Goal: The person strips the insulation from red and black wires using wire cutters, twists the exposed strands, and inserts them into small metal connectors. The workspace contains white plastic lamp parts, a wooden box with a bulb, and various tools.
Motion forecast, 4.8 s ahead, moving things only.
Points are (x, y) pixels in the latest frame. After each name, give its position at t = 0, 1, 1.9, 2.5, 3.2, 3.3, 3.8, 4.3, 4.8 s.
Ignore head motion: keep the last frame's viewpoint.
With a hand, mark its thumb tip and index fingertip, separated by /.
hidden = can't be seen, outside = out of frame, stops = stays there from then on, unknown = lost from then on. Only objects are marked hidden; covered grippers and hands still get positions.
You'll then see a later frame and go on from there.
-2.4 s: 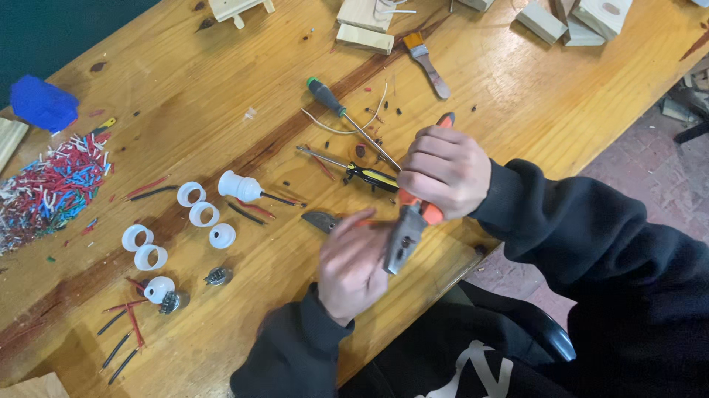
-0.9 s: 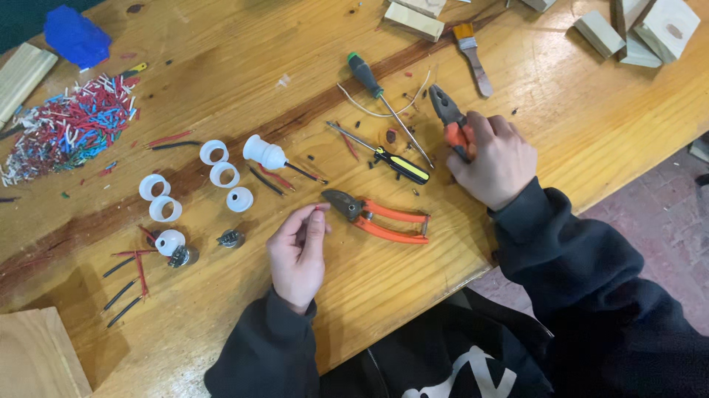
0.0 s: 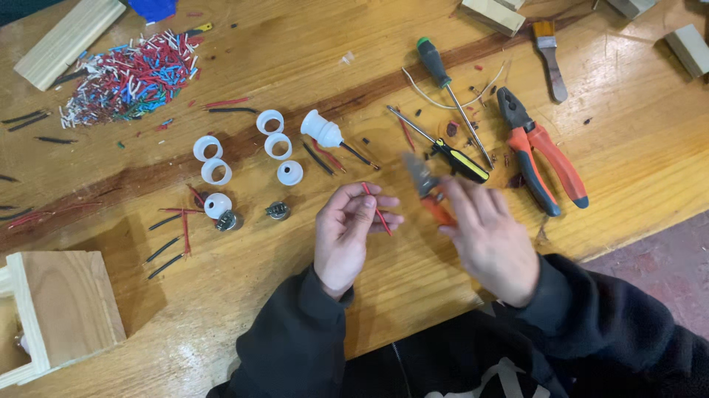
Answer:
orange-handled cutting shears: (434, 197) (436, 229) (433, 227) (434, 227) (449, 226) (442, 223) (466, 249) (445, 222) (449, 229)
short red wire: (377, 209) (396, 210) (395, 207) (396, 208) (402, 225) (399, 213) (428, 271) (401, 224) (406, 242)
left hand: (370, 198)/(378, 192) (400, 216)/(396, 210) (393, 213)/(394, 213) (392, 212)/(396, 212) (402, 224)/(402, 226) (395, 217)/(396, 216) (429, 282)/(433, 298) (393, 224)/(402, 224) (416, 248)/(418, 250)
right hand: (438, 223)/(443, 178) (443, 237)/(426, 208) (440, 241)/(422, 209) (441, 240)/(427, 213) (436, 223)/(422, 205) (433, 220)/(418, 200) (454, 255)/(428, 237) (439, 218)/(424, 203) (446, 222)/(419, 211)

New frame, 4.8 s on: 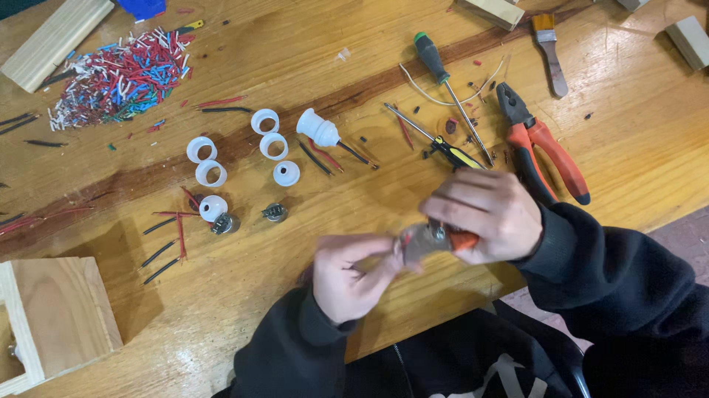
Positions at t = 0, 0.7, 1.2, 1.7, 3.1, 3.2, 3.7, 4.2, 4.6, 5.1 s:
orange-handled cutting shears: (449, 235) (460, 265) (467, 272) (433, 220) (443, 228) (443, 227) (444, 222) (451, 209) stops
short red wire: (404, 243) (419, 294) (433, 304) (390, 206) (401, 225) (401, 225) (401, 228) (401, 231) (385, 225) (395, 210)
left hand: (414, 250)/(417, 251) (425, 303)/(433, 312) (433, 315)/(440, 329) (386, 218)/(390, 221) (400, 240)/(406, 234) (399, 241)/(404, 234) (402, 237)/(407, 217) (402, 242)/(393, 195) (399, 224)/(395, 217) (396, 225)/(384, 222)
right hand: (445, 222)/(417, 211) (445, 265)/(422, 245) (474, 281)/(426, 249) (438, 212)/(422, 196) (437, 219)/(421, 206) (436, 221)/(421, 206) (443, 223)/(416, 203) (445, 214)/(437, 206) (439, 212)/(435, 204) (435, 212)/(435, 205)

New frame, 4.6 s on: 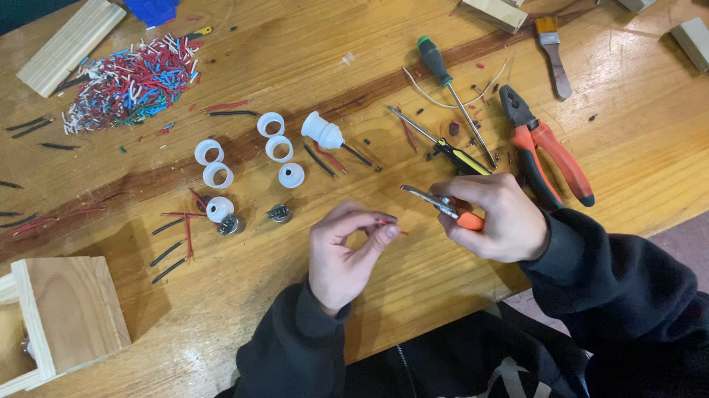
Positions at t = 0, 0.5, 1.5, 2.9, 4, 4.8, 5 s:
orange-handled cutting shears: (456, 212) (452, 212) (435, 224) (430, 224) (431, 224) (438, 228) (445, 234)
short red wire: (387, 226) (396, 211) (384, 219) (384, 214) (385, 215) (394, 217) (399, 227)
left hand: (400, 225)/(396, 218) (398, 225)/(386, 223) (390, 216)/(385, 211) (386, 218)/(383, 218) (388, 219)/(391, 219) (389, 225)/(395, 221) (390, 231)/(401, 230)
right hand: (441, 213)/(436, 205) (437, 213)/(437, 206) (435, 231)/(427, 216) (435, 231)/(423, 221) (435, 226)/(416, 211) (439, 224)/(426, 209) (438, 228)/(426, 211)

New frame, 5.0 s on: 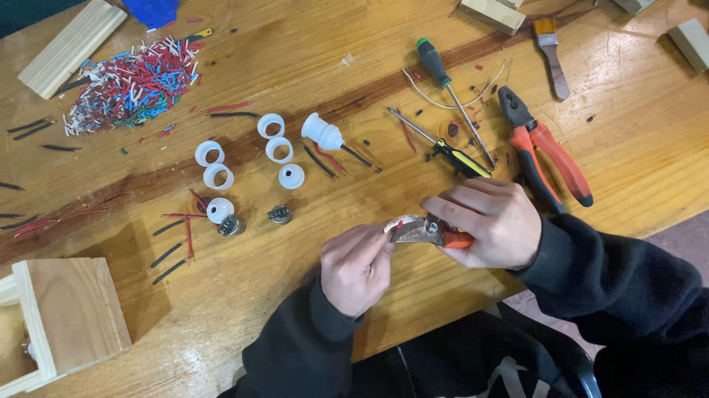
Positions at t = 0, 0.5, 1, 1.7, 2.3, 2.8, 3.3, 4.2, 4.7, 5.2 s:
orange-handled cutting shears: (443, 233) (449, 247) (441, 231) (446, 230) (450, 242) (447, 231) (440, 226) (450, 231) (449, 231) (488, 184)
short red wire: (398, 227) (402, 273) (395, 225) (401, 226) (405, 266) (401, 248) (398, 221) (403, 234) (401, 233) (395, 235)
left hand: (389, 230)/(400, 230) (399, 266)/(422, 263) (401, 238)/(399, 234) (407, 238)/(406, 234) (414, 264)/(420, 273) (407, 243)/(415, 243) (410, 238)/(402, 230) (410, 242)/(414, 233) (409, 243)/(415, 224) (400, 227)/(409, 216)
right hand: (437, 227)/(424, 210) (434, 245)/(419, 229) (432, 228)/(422, 208) (434, 226)/(420, 207) (434, 235)/(418, 223) (434, 227)/(421, 210) (429, 220)/(418, 202) (439, 235)/(426, 226) (433, 234)/(425, 228) (460, 194)/(448, 191)

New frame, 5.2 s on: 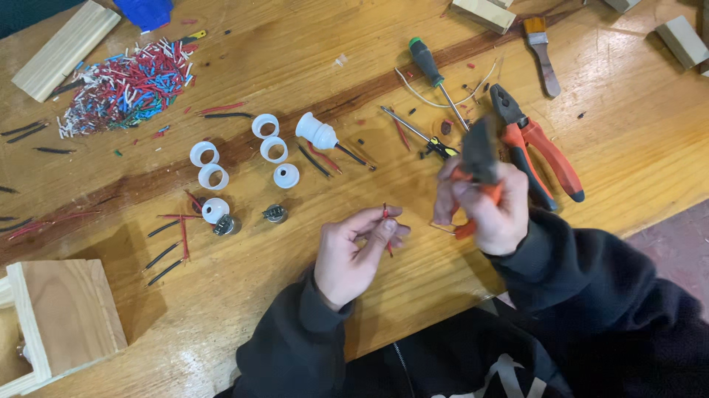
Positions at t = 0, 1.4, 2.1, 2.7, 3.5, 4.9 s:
orange and gray combination pliers: (524, 136) (524, 136) (524, 136) (532, 134) (512, 154) (403, 172)
orange-handled cutting shears: (479, 180) (410, 172) (408, 173) (402, 166) stops
short red wire: (388, 232) (341, 196) (359, 204) (404, 216) (352, 214) (323, 229)
left hand: (393, 224)/(402, 213) (349, 197)/(350, 193) (366, 204)/(367, 203) (403, 222)/(404, 217) (360, 214)/(362, 212) (333, 223)/(337, 231)
right hand: (450, 190)/(439, 188) (394, 186)/(400, 152) (389, 188)/(382, 186) (518, 169)/(530, 144) (472, 207)/(469, 183) (380, 140)/(379, 150)

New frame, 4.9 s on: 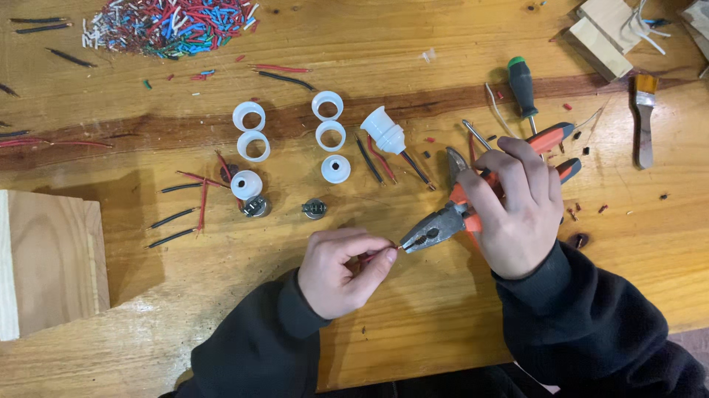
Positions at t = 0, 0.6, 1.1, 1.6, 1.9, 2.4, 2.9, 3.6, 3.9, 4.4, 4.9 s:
short red wire: (378, 252) (375, 248) (378, 247) (372, 249) (384, 243) (389, 245) (393, 246) (390, 243) (380, 253) (393, 243) (389, 243)
left hand: (392, 249)/(393, 258) (396, 246)/(396, 236) (389, 245)/(397, 245) (388, 245)/(396, 235) (390, 243)/(394, 237) (395, 247)/(395, 245) (394, 244)/(400, 242) stops

